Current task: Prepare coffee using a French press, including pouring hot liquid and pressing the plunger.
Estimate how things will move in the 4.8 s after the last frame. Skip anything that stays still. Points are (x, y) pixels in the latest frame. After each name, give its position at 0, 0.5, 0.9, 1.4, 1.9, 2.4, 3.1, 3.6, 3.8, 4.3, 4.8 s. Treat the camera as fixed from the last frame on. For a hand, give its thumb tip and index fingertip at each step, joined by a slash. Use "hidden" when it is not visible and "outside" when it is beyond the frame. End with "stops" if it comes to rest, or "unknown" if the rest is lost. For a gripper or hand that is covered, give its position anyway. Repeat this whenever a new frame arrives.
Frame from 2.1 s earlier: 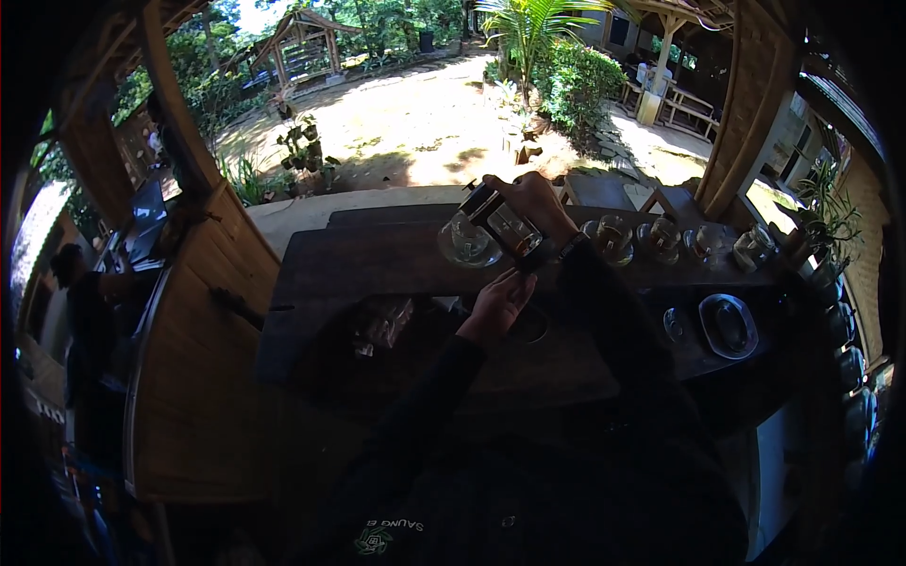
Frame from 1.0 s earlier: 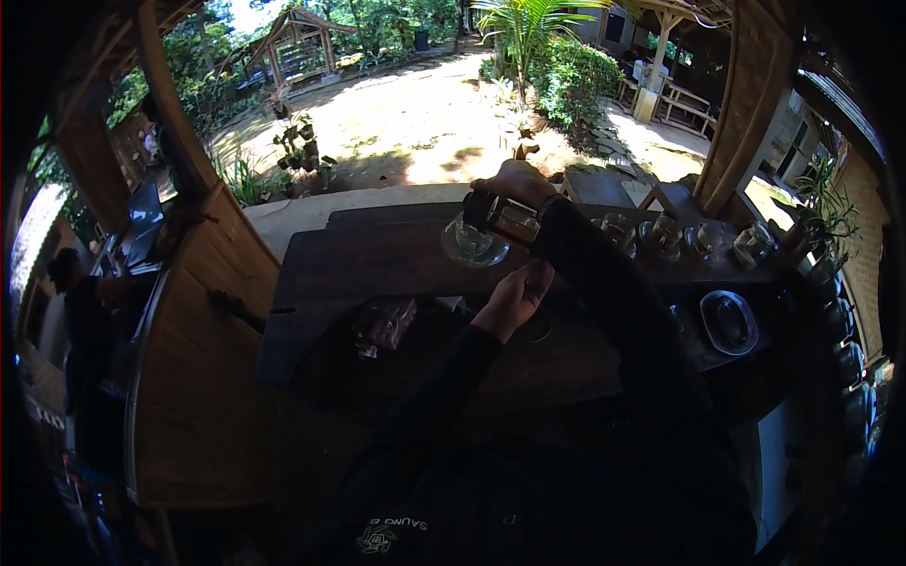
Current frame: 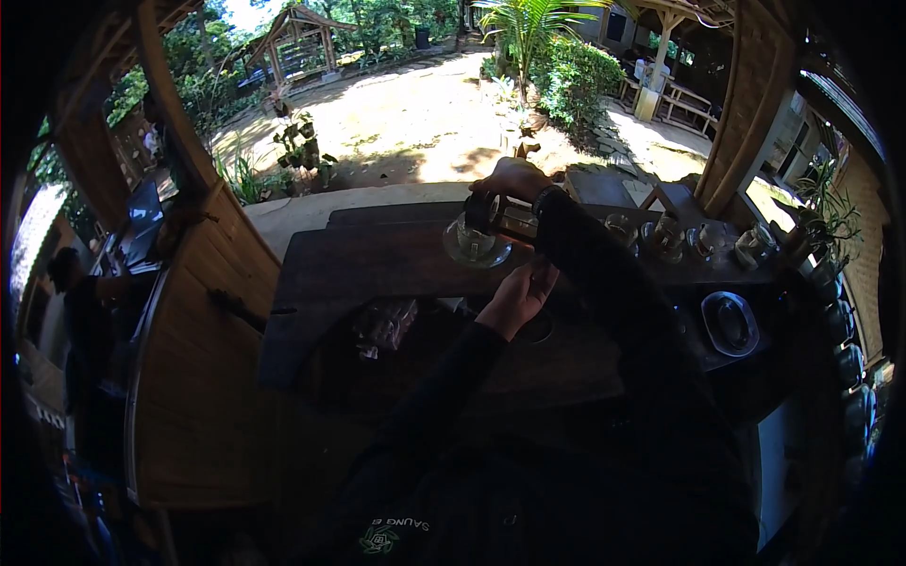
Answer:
right hand: (471, 187)/(496, 187) (468, 185)/(497, 187) (464, 186)/(491, 185) (468, 191)/(484, 183) stops

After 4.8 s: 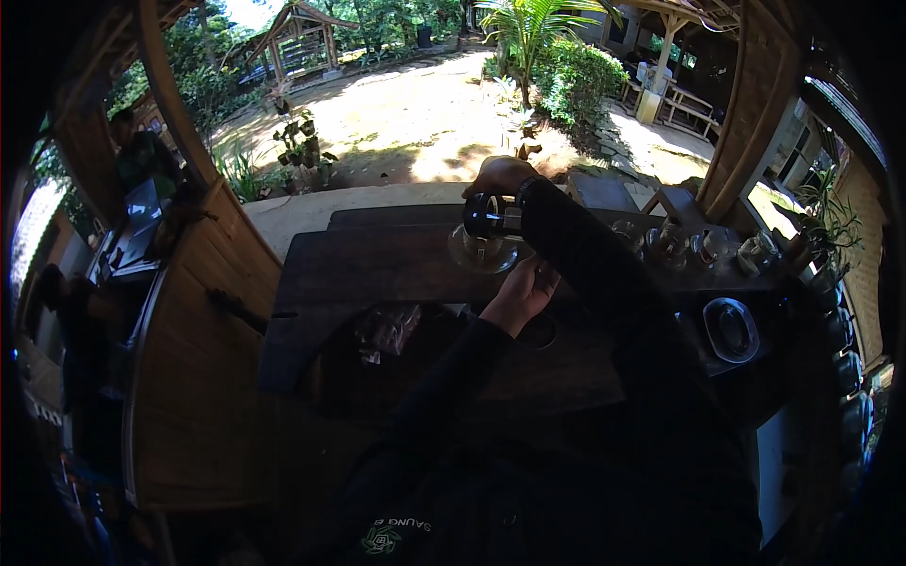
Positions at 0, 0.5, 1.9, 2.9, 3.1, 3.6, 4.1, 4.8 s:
glass French press with black lid and frame: (500, 215) (498, 215) (501, 216) (513, 215) (512, 215) (527, 218) (526, 215) (524, 209)
left hand: (541, 252)/(547, 248) (542, 249)/(546, 247) (543, 252)/(548, 247) (544, 255)/(546, 253) (543, 259)/(546, 258) (551, 263)/(558, 263) (546, 256)/(557, 249) (541, 242)/(547, 228)
right hand: (465, 197)/(487, 186) (463, 197)/(485, 187) (466, 198)/(487, 188) (473, 187)/(504, 183) (483, 187)/(512, 187) (491, 185)/(528, 189) (485, 189)/(518, 186) (491, 193)/(519, 187)

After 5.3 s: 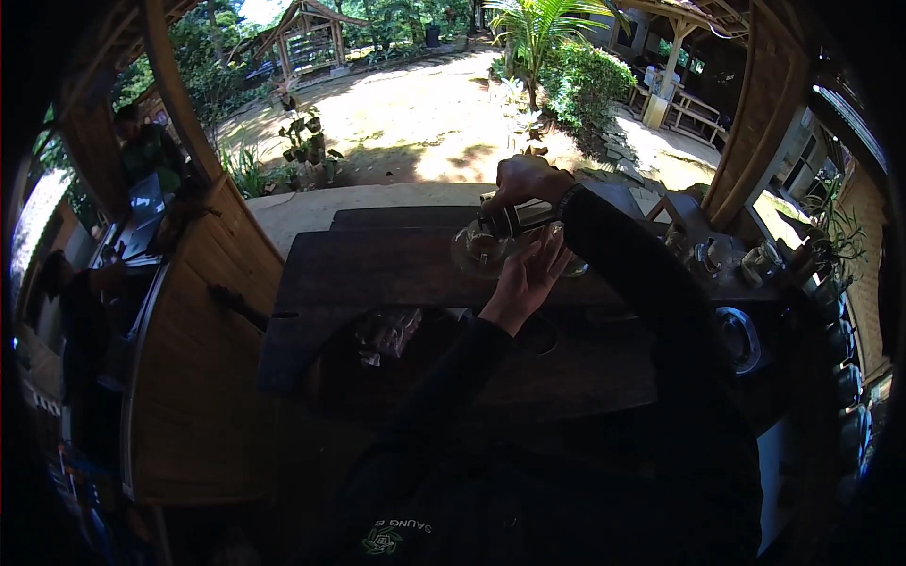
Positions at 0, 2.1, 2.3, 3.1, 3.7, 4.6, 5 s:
glass French press with black lid and frame: (521, 216) (534, 209) (538, 219) (532, 294) (571, 331) (691, 367) (701, 349)
left hand: (541, 244)/(545, 223) (528, 255)/(536, 238) (522, 266)/(529, 254) (498, 336)/(499, 327) (534, 361)/(535, 354) (658, 384)/(659, 381) (674, 370)/(674, 363)
right hand: (487, 211)/(510, 191) (516, 183)/(548, 197) (541, 186)/(554, 211) (568, 280)/(559, 308) (604, 334)/(589, 354) (714, 375)/(701, 383) (723, 357)/(710, 370)

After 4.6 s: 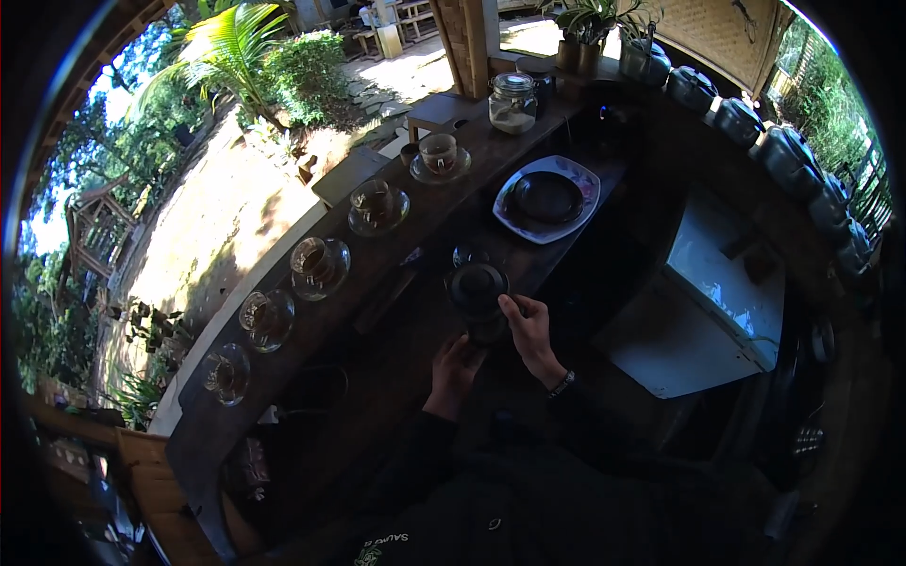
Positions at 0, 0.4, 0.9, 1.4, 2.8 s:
glass French press with black lid and frame: (480, 300) (488, 263) (474, 235) stops
left hand: (464, 340)/(468, 331) (481, 303)/(479, 294) (465, 268)/(464, 264) (463, 270)/(460, 268) (460, 275)/(459, 270)
right hand: (501, 297)/(497, 314) (512, 256)/(512, 278) (493, 225)/(495, 240) stops

